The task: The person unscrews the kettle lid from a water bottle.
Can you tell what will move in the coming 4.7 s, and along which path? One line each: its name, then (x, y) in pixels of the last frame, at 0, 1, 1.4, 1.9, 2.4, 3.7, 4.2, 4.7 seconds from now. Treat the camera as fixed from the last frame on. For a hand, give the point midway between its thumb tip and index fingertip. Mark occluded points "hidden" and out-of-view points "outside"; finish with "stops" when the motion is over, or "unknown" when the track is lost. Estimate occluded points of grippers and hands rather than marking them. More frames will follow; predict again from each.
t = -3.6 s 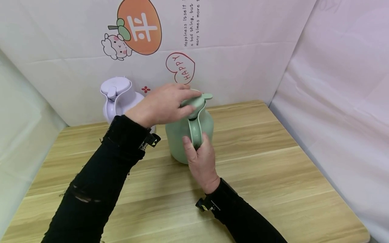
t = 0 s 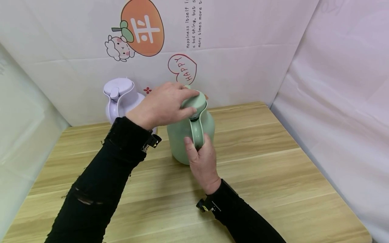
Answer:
green and white kettle lid: (196, 103) (197, 99) (197, 99) (196, 102) (195, 103) (196, 99) (194, 95) (188, 89)
left hand: (201, 103) (201, 103) (200, 103) (204, 99) (203, 101) (204, 100) (203, 92) (195, 78)

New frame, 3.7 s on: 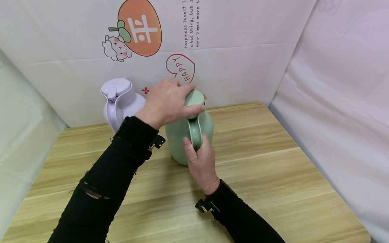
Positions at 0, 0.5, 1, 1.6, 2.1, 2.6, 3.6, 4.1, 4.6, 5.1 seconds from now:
green kettle: (189, 134) (189, 133) (189, 132) (189, 131) (189, 130) (190, 127) (195, 123) (198, 119) (201, 116) (205, 113)
green and white kettle lid: (194, 99) (192, 94) (186, 89) (177, 89) (163, 94) (155, 101) (158, 121) (163, 127) (170, 130) (174, 129)
left hand: (203, 100) (201, 92) (193, 78) (175, 76) (159, 83) (149, 91) (155, 116) (159, 123) (166, 126) (177, 127)
right hand: (191, 137) (190, 136) (191, 136) (191, 135) (192, 136) (196, 133) (203, 126) (207, 121) (210, 118) (214, 115)

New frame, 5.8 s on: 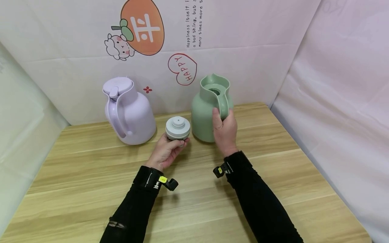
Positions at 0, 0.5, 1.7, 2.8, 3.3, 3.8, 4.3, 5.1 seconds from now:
green and white kettle lid: (178, 128) (178, 126) (182, 121) (185, 123) stops
right hand: (221, 108) (222, 105) (225, 102) stops

